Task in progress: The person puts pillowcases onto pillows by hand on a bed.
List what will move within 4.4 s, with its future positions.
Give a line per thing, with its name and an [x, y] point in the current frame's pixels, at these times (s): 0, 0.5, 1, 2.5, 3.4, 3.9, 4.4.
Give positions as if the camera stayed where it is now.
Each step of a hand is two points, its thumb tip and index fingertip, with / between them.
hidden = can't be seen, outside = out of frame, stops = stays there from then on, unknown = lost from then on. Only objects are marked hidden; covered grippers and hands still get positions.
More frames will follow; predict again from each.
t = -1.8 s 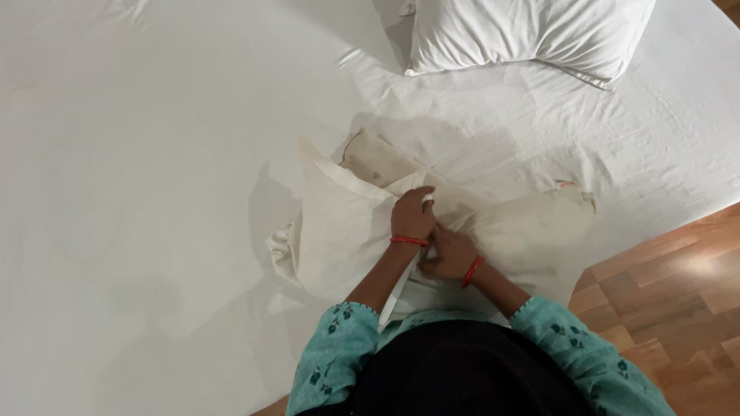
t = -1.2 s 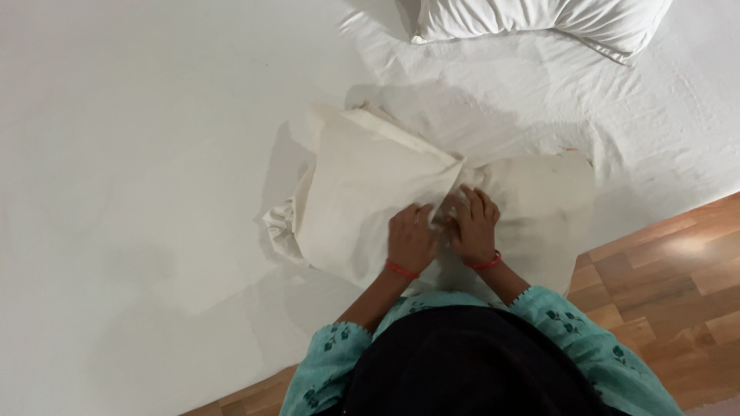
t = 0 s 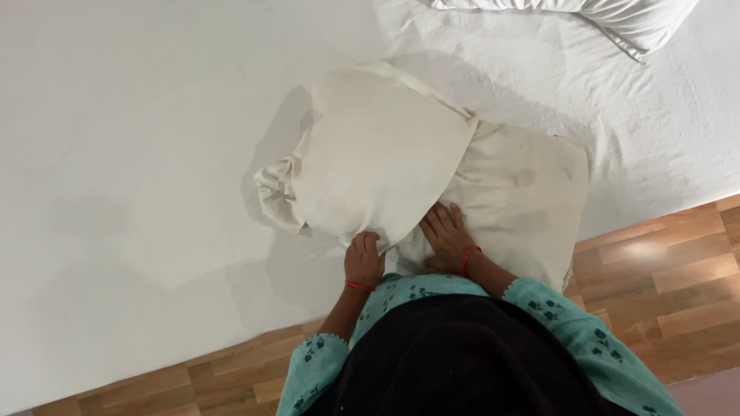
cream pillowcase: [378, 156] [393, 141] [422, 118] [440, 115] [409, 140] [393, 148] [374, 146]
stained beige pillow: [495, 199] [505, 192] [509, 211] [508, 215] [495, 229] [494, 229] [482, 224]
left hand: [384, 249]/[376, 235] [398, 211]/[383, 203] [400, 172]/[401, 164] [424, 181]/[419, 165] [434, 241]/[416, 229] [429, 249]/[433, 250] [438, 202]/[435, 185]
right hand: [424, 264]/[421, 216] [469, 195]/[454, 183] [468, 197]/[476, 172] [446, 178]/[444, 163] [439, 224]/[437, 206] [415, 233]/[415, 218] [450, 218]/[454, 206]

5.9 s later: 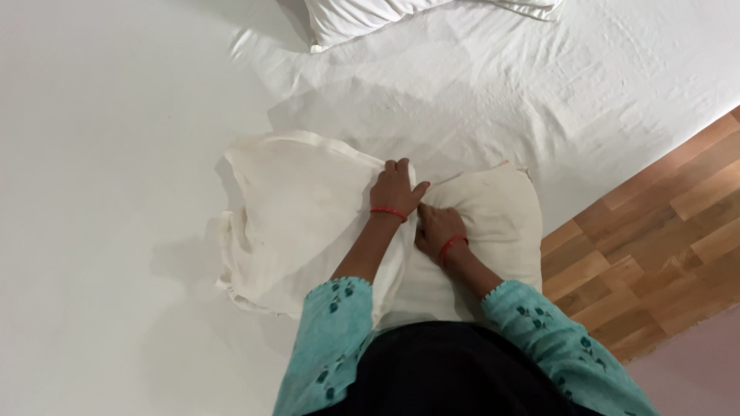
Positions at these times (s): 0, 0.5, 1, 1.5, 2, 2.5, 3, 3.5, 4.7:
cream pillowcase: [312, 220] [325, 201] [338, 190] [349, 179] [362, 161] [373, 149] [378, 137] [376, 130] [342, 151]
stained beige pillow: [462, 237] [479, 226] [477, 221] [487, 210] [497, 203] [490, 211] [497, 208] [475, 224] [466, 217]
left hand: [423, 184]/[406, 165] [460, 202]/[455, 203] [427, 245]/[415, 222] [441, 253]/[433, 231] [424, 253]/[414, 250] [416, 246]/[409, 230] [381, 241]/[378, 231] [416, 223]/[411, 211] [406, 250]/[406, 237]
right hand: [424, 229]/[421, 212] [422, 232]/[426, 223] [431, 267]/[433, 220] [443, 226]/[440, 199] [444, 245]/[447, 221] [439, 206]/[445, 191] [426, 264]/[420, 222] [425, 192]/[429, 174] [394, 245]/[382, 225]

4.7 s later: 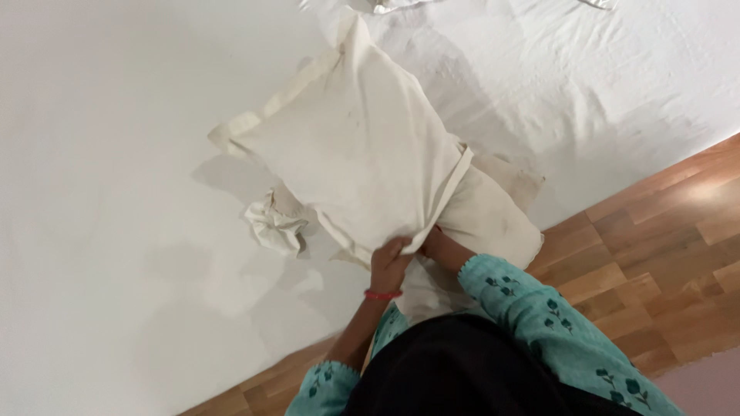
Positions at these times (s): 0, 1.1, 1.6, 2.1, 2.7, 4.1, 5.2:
cream pillowcase: [353, 150] [348, 179] [349, 190] [327, 174] [324, 156] [356, 161] [363, 145]
stained beige pillow: [468, 225] [451, 248] [453, 257] [447, 238] [446, 220] [468, 238] [465, 226]
left hand: [406, 252]/[408, 240] [401, 265]/[398, 253] [393, 289]/[388, 281] [401, 216]/[392, 197] [419, 190]/[413, 182] [415, 245]/[407, 239] [370, 243]/[371, 237]
right hand: [395, 246]/[385, 226] [455, 186]/[461, 172] [448, 193]/[456, 186] [414, 214]/[412, 195] [436, 234]/[455, 193] [464, 231]/[496, 195] [449, 273]/[426, 261]

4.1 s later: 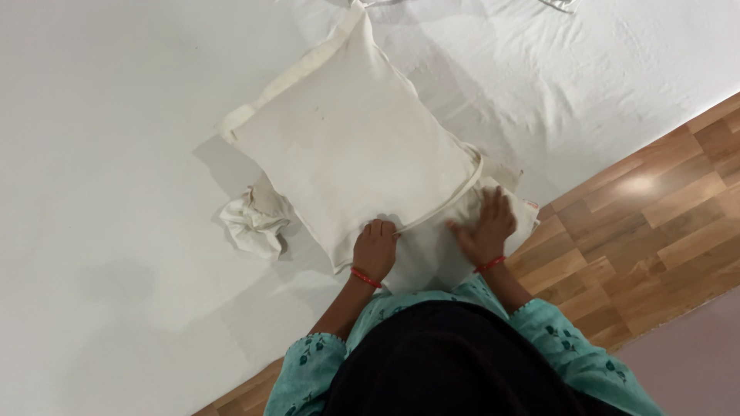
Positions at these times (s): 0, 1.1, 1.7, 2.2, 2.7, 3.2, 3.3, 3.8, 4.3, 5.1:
cream pillowcase: [347, 144] [355, 129] [367, 132] [369, 141] [360, 141] [354, 136] [357, 138] [359, 128] [378, 130] [361, 142]
stained beige pillow: [451, 231] [447, 219] [447, 221] [451, 232] [441, 225] [421, 226] [422, 228] [421, 223] [431, 227] [411, 232]
left hand: [399, 234]/[393, 228] [352, 230]/[354, 224] [355, 238]/[356, 233] [420, 216]/[424, 194] [408, 228]/[409, 203] [401, 227]/[401, 205] [401, 228]/[401, 205] [403, 225]/[402, 202] [360, 221]/[316, 214] [345, 221]/[337, 199]
right hand: [447, 224]/[481, 191] [427, 265]/[407, 251] [403, 268]/[392, 236] [465, 189]/[447, 172] [483, 169]/[468, 162] [472, 169]/[462, 160] [473, 171]/[462, 158] [480, 172]/[478, 168] [508, 194]/[507, 204] [458, 256]/[461, 241]

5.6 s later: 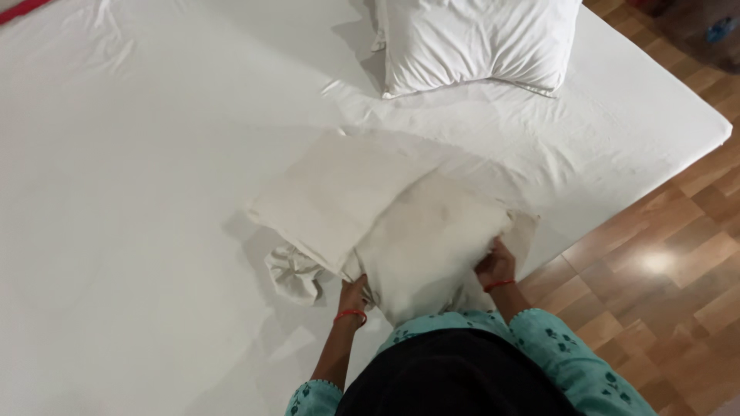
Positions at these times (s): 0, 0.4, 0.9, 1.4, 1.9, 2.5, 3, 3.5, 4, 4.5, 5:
cream pillowcase: [335, 199] [342, 206] [314, 212] [303, 223] [298, 219] [292, 225] [307, 214] [307, 207] [311, 206] [316, 205] [316, 217]
stained beige pillow: [425, 243] [431, 244] [383, 206] [366, 202] [355, 210] [359, 226] [383, 241] [369, 238] [366, 239] [371, 252] [366, 267]
left hand: [366, 274]/[358, 271] [387, 285]/[358, 290] [390, 255]/[362, 232] [355, 252]/[327, 231] [338, 268]/[312, 245] [357, 281]/[324, 257] [451, 279]/[415, 218] [382, 256]/[384, 220] [376, 270]/[380, 230] [394, 279]/[410, 270] [407, 277]/[406, 269]
right hand: [496, 231]/[482, 225] [464, 250]/[451, 255] [443, 233]/[434, 222] [398, 246]/[386, 244] [412, 243]/[406, 239] [411, 224]/[416, 219] [426, 262]/[425, 253] [432, 253]/[430, 241] [426, 230]/[423, 226] [435, 244]/[423, 236] [424, 268]/[434, 268]

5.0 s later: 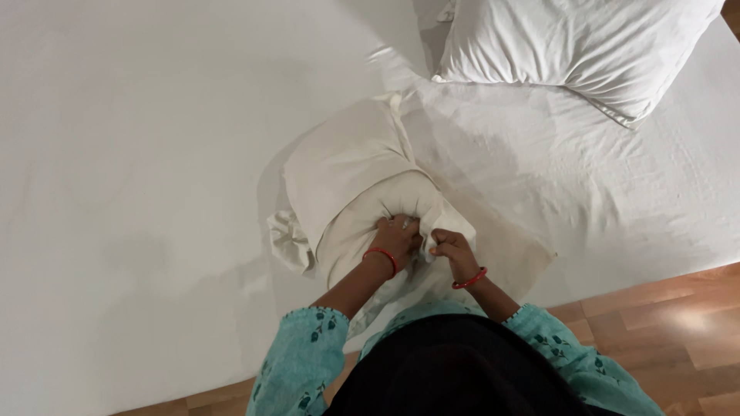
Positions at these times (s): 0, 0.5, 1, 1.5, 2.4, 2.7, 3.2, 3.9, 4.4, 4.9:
cream pillowcase: [343, 159] [351, 159] [336, 156] [346, 150] [363, 136] [361, 134] [350, 146] [347, 169] [346, 166] [344, 161]
stained beige pillow: [376, 225] [384, 226] [377, 224] [388, 217] [439, 161] [457, 169] [455, 178] [453, 191] [458, 191] [449, 198]
left hand: [413, 250]/[414, 242] [423, 253]/[426, 227] [422, 239]/[430, 208] [377, 310]/[376, 250] [410, 206]/[401, 185] [437, 211]/[428, 194] [447, 218]/[434, 181] [440, 229]/[459, 212] [447, 239]/[465, 219] [435, 246]/[464, 238]
right hand: [433, 248]/[443, 251] [424, 254]/[429, 261] [436, 243]/[429, 228] [454, 218]/[448, 197] [450, 218]/[446, 212] [455, 214]/[454, 207] [449, 230]/[443, 216] [461, 244]/[475, 248] [473, 225]/[475, 229] [452, 258]/[471, 258]

